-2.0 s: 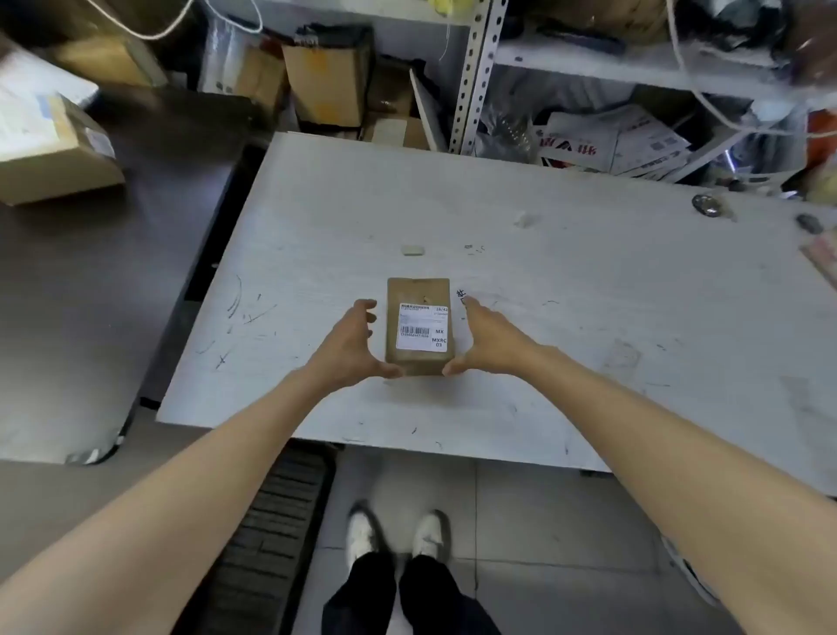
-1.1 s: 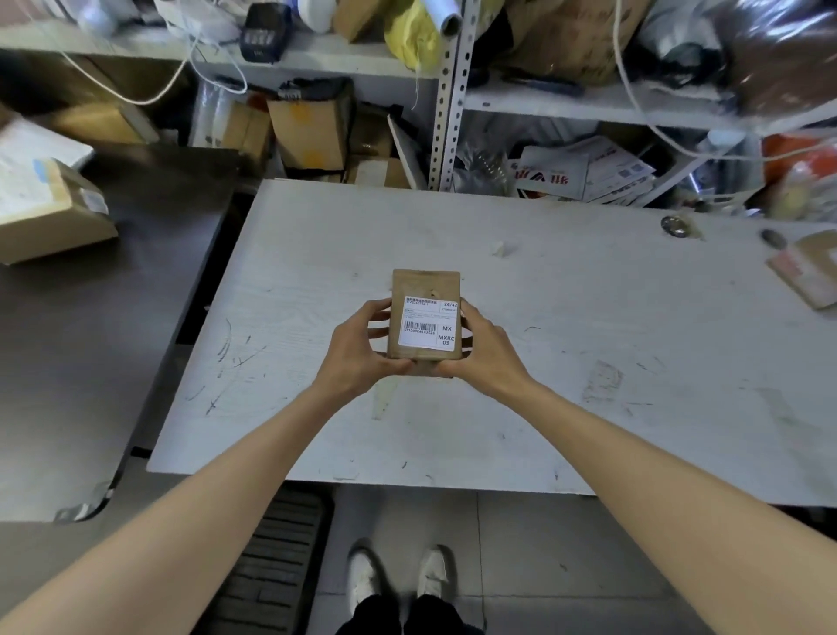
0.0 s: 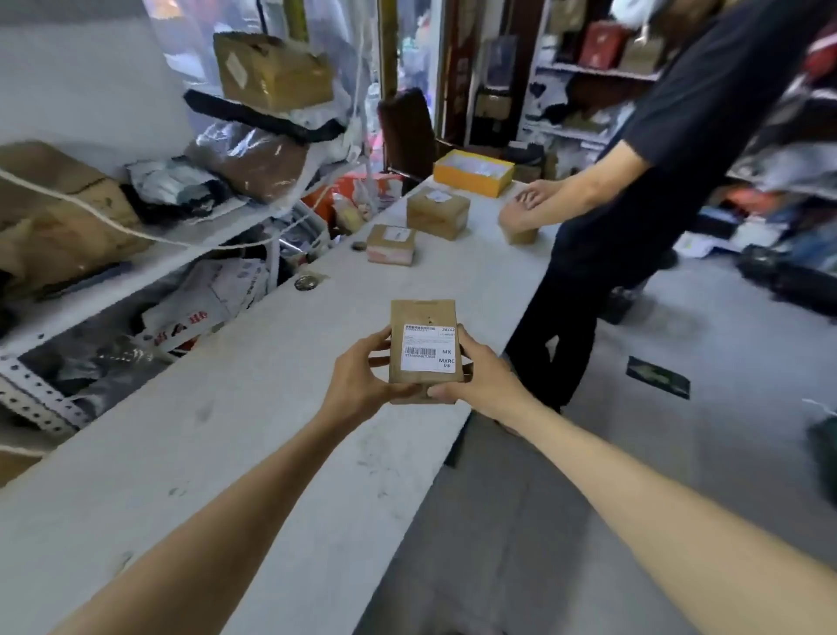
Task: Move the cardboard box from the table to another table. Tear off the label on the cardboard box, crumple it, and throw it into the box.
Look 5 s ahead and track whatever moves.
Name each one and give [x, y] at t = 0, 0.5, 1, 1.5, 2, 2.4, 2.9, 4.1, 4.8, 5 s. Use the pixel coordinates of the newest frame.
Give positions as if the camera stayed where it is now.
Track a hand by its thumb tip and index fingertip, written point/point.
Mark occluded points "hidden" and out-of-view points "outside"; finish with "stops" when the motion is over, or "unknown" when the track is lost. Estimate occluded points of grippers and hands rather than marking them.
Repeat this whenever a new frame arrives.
small brown cardboard box: [424, 350] outside hidden hidden hidden hidden hidden hidden hidden hidden
white barcode shipping label: [428, 348] outside hidden hidden hidden hidden hidden hidden hidden hidden
left hand: [424, 387]/[396, 325] outside/[833, 469] unknown
right hand: [426, 390]/[436, 325] outside unknown

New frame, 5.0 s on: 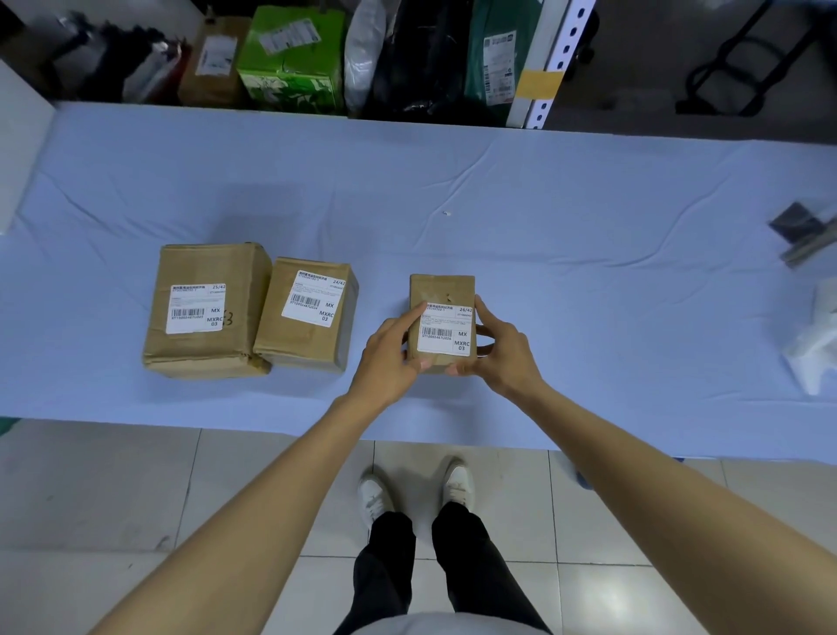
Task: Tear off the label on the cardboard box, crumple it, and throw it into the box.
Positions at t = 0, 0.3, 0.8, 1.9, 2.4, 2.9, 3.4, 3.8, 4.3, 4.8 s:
left hand: [426, 361]/[421, 302] [430, 360]/[422, 305] [423, 364]/[423, 308] [419, 313]/[411, 299] [425, 307]/[423, 306] [420, 298]/[420, 306] [432, 355]/[416, 309] [415, 313]/[419, 305] [420, 307]/[419, 307] [421, 307]/[421, 309]

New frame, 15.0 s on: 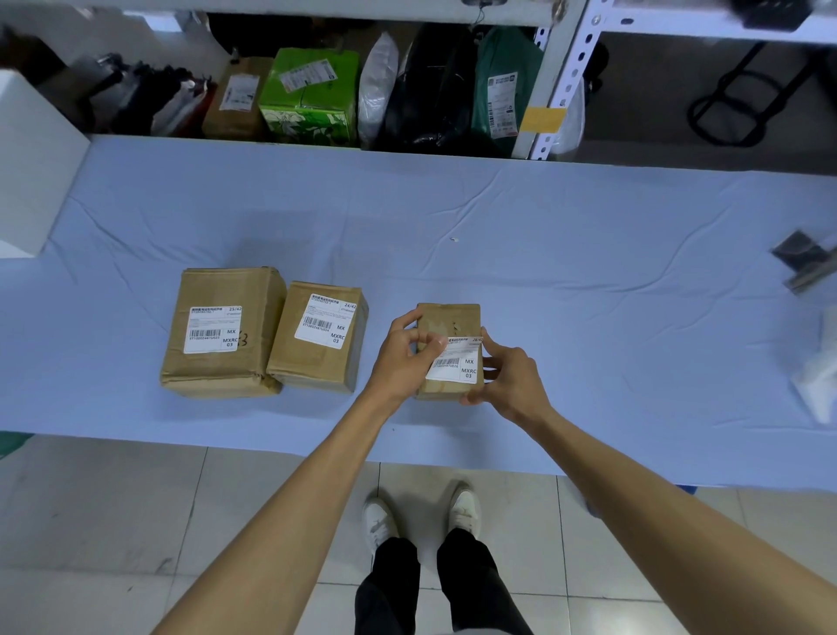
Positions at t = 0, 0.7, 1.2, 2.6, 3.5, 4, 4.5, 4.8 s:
white barcode shipping label: [454, 360] [454, 359] [455, 359] [458, 357] [449, 325] [410, 284] [421, 293] [423, 294]
left hand: [446, 335]/[443, 328] [443, 335]/[443, 340] [444, 334]/[438, 329] [445, 330]/[450, 339] [432, 330]/[427, 333] [434, 350]/[406, 291] [436, 376]/[417, 305] [438, 376]/[416, 307]
right hand: [464, 405]/[476, 333] [464, 405]/[478, 333] [464, 405]/[476, 333] [465, 405]/[474, 337] [465, 404]/[480, 333] [461, 402]/[479, 330] [439, 393]/[488, 306] [477, 348]/[481, 318]

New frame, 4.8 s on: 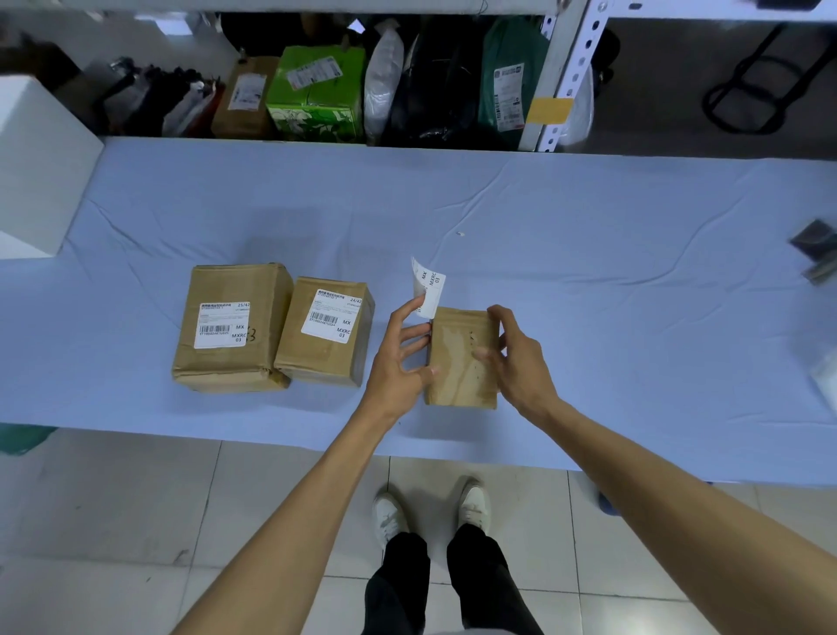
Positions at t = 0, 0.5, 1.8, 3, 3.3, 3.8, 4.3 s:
small brown cardboard box: [463, 357] [457, 359] [455, 360] [451, 384] stops
white barcode shipping label: [428, 288] [423, 292] [418, 290] [450, 326] [450, 327] [450, 308] [443, 318]
left hand: [444, 369]/[421, 301] [445, 377]/[419, 304] [433, 355]/[411, 300] [447, 339]/[434, 315] [446, 330]/[438, 322] [450, 314]/[437, 294] [443, 309]/[444, 305]
right hand: [482, 342]/[486, 312] [454, 362]/[478, 323] [470, 339]/[483, 311] [482, 333]/[470, 326] [470, 327]/[463, 332] [461, 313]/[476, 293] [453, 322]/[437, 322]

